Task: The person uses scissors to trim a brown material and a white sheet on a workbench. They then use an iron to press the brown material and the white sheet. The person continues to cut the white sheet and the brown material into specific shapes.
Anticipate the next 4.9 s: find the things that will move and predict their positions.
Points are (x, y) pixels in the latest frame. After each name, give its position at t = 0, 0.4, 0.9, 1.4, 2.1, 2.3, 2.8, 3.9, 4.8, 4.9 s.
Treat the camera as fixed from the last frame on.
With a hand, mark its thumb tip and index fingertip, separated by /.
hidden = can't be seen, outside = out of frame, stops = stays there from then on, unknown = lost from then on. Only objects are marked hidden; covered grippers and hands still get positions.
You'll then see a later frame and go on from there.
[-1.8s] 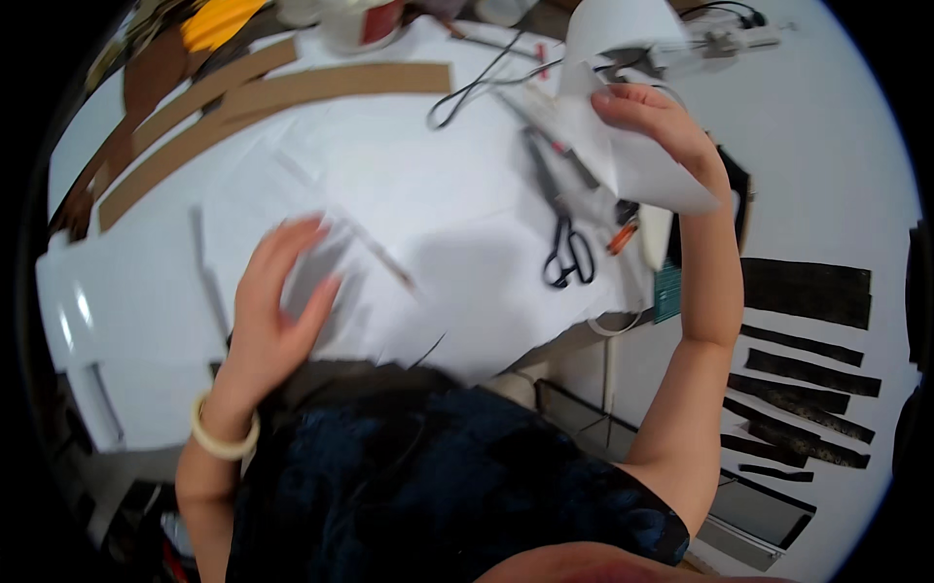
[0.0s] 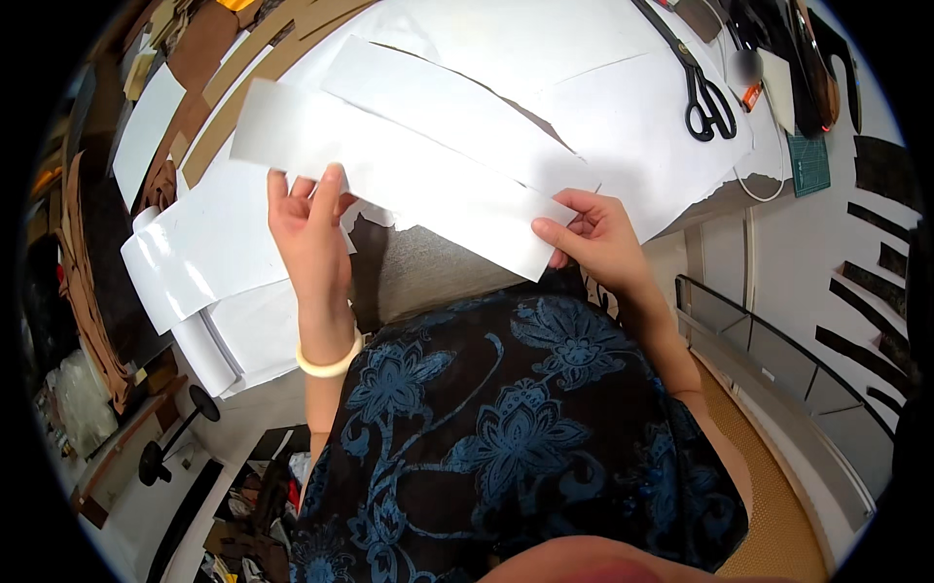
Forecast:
black tailor's scissors: (692, 70) (692, 70) (692, 70) (692, 70) (692, 70) (692, 70) (692, 70) (688, 65) (612, 269) (601, 270)
wide white paper strip: (401, 172) (438, 105) (512, 74) (475, 63) (487, 76) (485, 81) (495, 115) (473, 79) (495, 116) (492, 114)
left hand: (337, 167)/(310, 146) (321, 90)/(324, 82) outside/(378, 17) (378, 17)/outside (382, 15)/outside (369, 16)/outside (398, 86)/(389, 62) (418, 11)/(420, 16) (513, 199)/(516, 188) (516, 200)/(520, 189)
right hand: (537, 224)/(535, 216) (594, 182)/(588, 164) (629, 148)/(622, 114) (593, 159)/(595, 132) (594, 138)/(624, 88) (589, 145)/(605, 102) (586, 145)/(602, 105) (698, 112)/(712, 93) (646, 339)/(629, 320) (627, 332)/(614, 315)

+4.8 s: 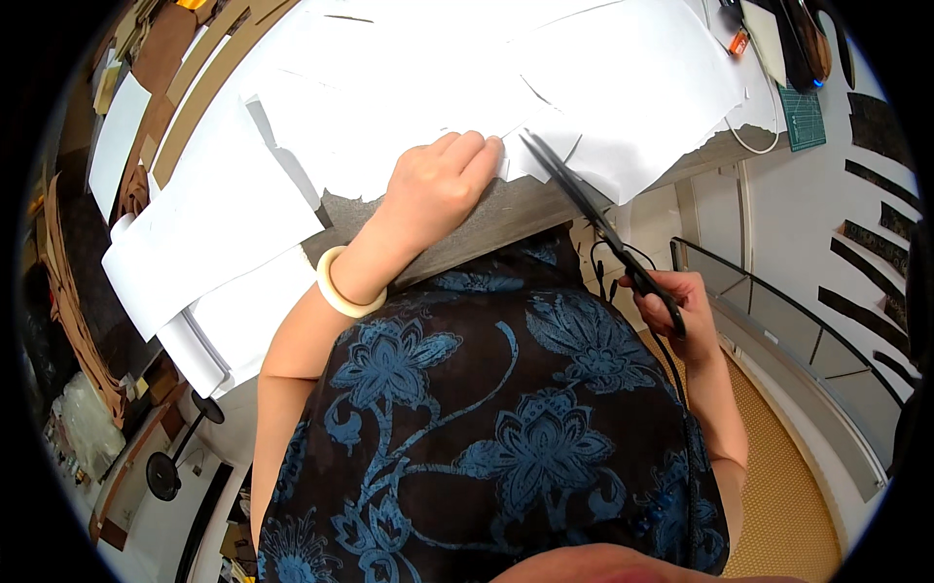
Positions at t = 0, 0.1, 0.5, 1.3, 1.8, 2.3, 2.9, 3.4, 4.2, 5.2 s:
black tailor's scissors: (601, 226) (589, 229) (562, 203) (559, 202) (557, 197) (551, 189) (549, 185) (546, 182) (544, 176) (542, 163)
left hand: (487, 159)/(489, 146) (490, 160)/(494, 146) (493, 160)/(500, 147) (497, 158)/(498, 146) (485, 119)/(463, 80) (487, 130)/(470, 86) (491, 131)/(466, 76) (495, 137)/(451, 68) (495, 140)/(425, 67) (473, 102)/(452, 96)
right hand: (644, 302)/(624, 282) (623, 296)/(607, 278) (593, 275)/(580, 258) (585, 276)/(578, 256) (587, 278)/(581, 254) (582, 265)/(572, 244) (576, 263)/(569, 243) (572, 255)/(564, 236) (564, 244)/(557, 226) (565, 238)/(557, 219)

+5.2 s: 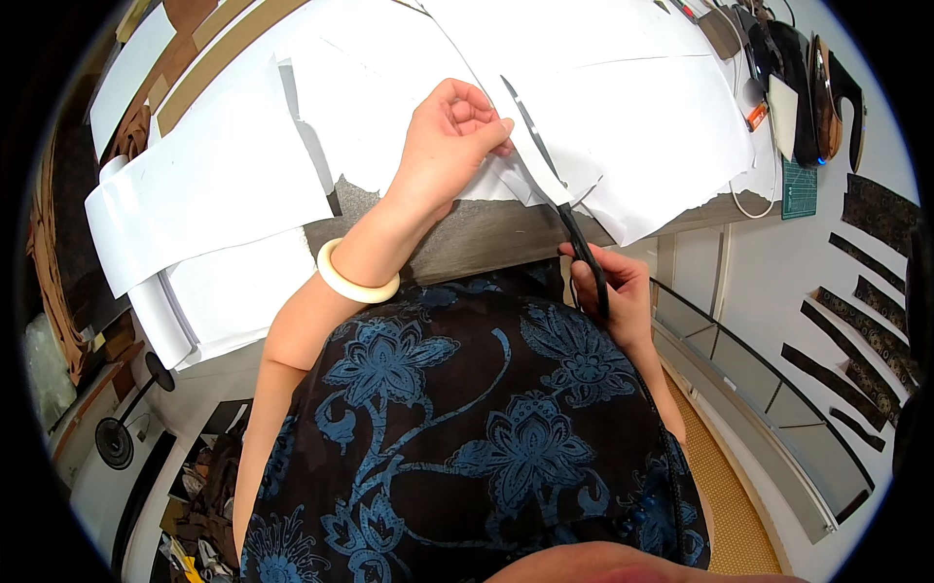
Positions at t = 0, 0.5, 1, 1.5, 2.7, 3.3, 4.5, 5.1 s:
black tailor's scissors: (558, 192) (559, 177) (563, 179) (560, 173) (556, 163) (564, 139) (548, 83) (668, 41)
wide white paper strip: (514, 73) (528, 75) (536, 75) (548, 75) (548, 77) (559, 70) (555, 71) (561, 129)
left hand: (513, 122)/(494, 110) (523, 140)/(500, 124) (499, 75)/(498, 90) (518, 87)/(520, 111) (513, 82)/(514, 103) (514, 47)/(512, 69) outside/(491, 25) outside/(383, 15)
right hand: (570, 268)/(563, 248) (574, 245)/(558, 233) (572, 253)/(563, 234) (575, 244)/(561, 227) (565, 228)/(552, 215) (570, 217)/(557, 191) (559, 161)/(545, 144) (653, 87)/(669, 83)

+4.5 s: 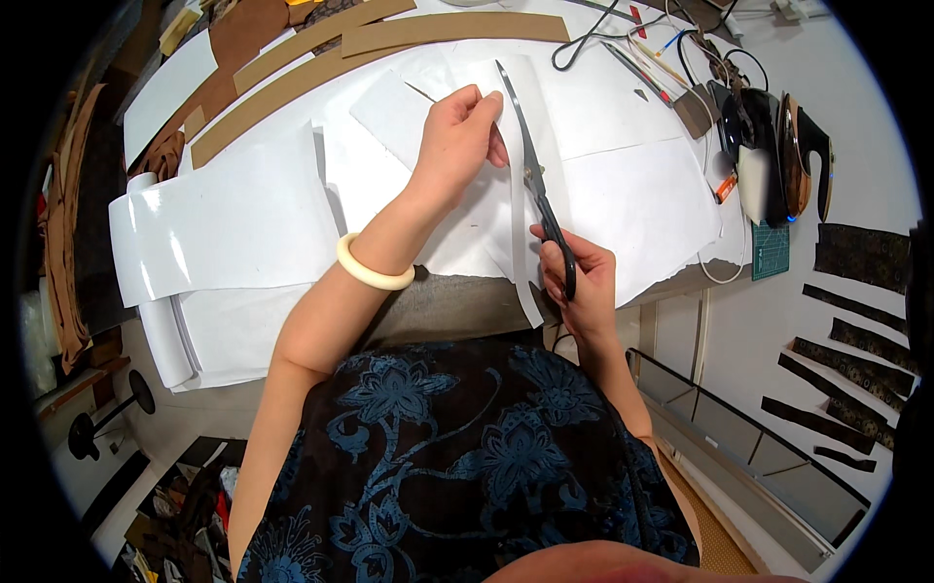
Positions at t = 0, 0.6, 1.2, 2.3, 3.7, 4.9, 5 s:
black tailor's scissors: (536, 178) (643, 130) (654, 145) stops
wide white paper strip: (544, 160) (547, 213) (542, 213) (707, 63) (733, 79) stops
narrow white paper strip: hidden (447, 171) (423, 204) (408, 179) (473, 149) (479, 160) (480, 158)
left hand: (503, 95)/(493, 124) (406, 83)/(408, 108) (362, 113)/(367, 137) (349, 115)/(370, 116) (396, 85)/(379, 71) (384, 79)/(376, 84) (386, 77)/(377, 83)
right hand: (542, 244)/(531, 228) (628, 173)/(643, 168) (532, 202)/(560, 156) outside (547, 224)/(547, 223) (565, 240)/(564, 253) (563, 239)/(562, 253)

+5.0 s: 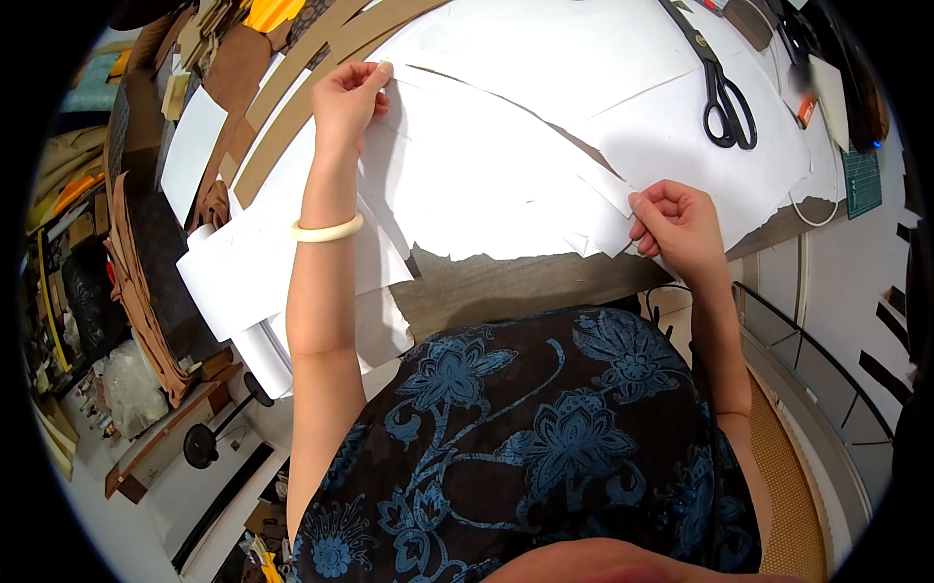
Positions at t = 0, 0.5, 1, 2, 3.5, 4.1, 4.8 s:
narrow white paper strip: (518, 122) (520, 119) (521, 117) (531, 110) (533, 114) (531, 117) (541, 117)
large white paper sheet: (547, 55) (547, 55) (547, 55) (547, 55) outside (623, 91) hidden
left hand: (390, 65)/(385, 73) (394, 65)/(385, 76) (396, 65)/(386, 76) (401, 64)/(391, 68) (485, 104)/(416, 96) stops
right hand: (632, 196)/(634, 210) (633, 191)/(634, 207) (635, 187)/(636, 205) (631, 183)/(642, 201) (674, 22)/(675, 17) (746, 81)/(753, 66) unknown

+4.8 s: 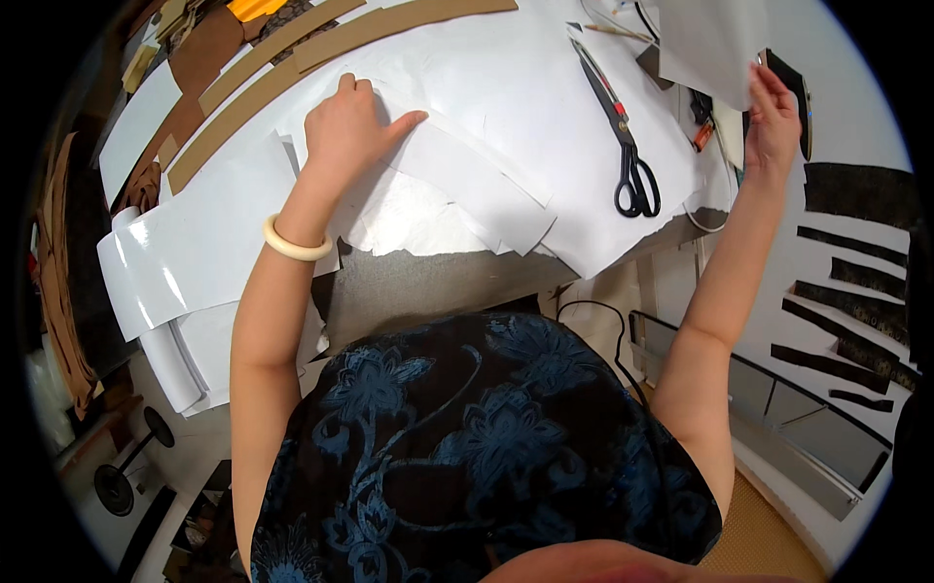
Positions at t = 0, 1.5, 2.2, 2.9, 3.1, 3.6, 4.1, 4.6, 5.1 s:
large white paper sheet: (708, 41) (647, 249) (683, 317) (665, 282) (670, 267) (616, 187) (528, 114) (481, 105) (481, 115)
left hand: (419, 118)/(360, 102) (420, 117)/(354, 109) (422, 112)/(359, 96) (422, 113)/(359, 98) (423, 114)/(359, 98) (417, 109)/(356, 103) (350, 107)/(355, 99) (351, 108)/(359, 93) (383, 113)/(382, 92)
right hand: (753, 75)/(758, 67) (736, 255)/(747, 252) (771, 237)/(775, 226) (744, 197)/(745, 195) (738, 196)/(741, 187) (649, 101)/(655, 103) (543, 44)/(551, 33) (492, 34)/(503, 24) (480, 43)/(491, 29)

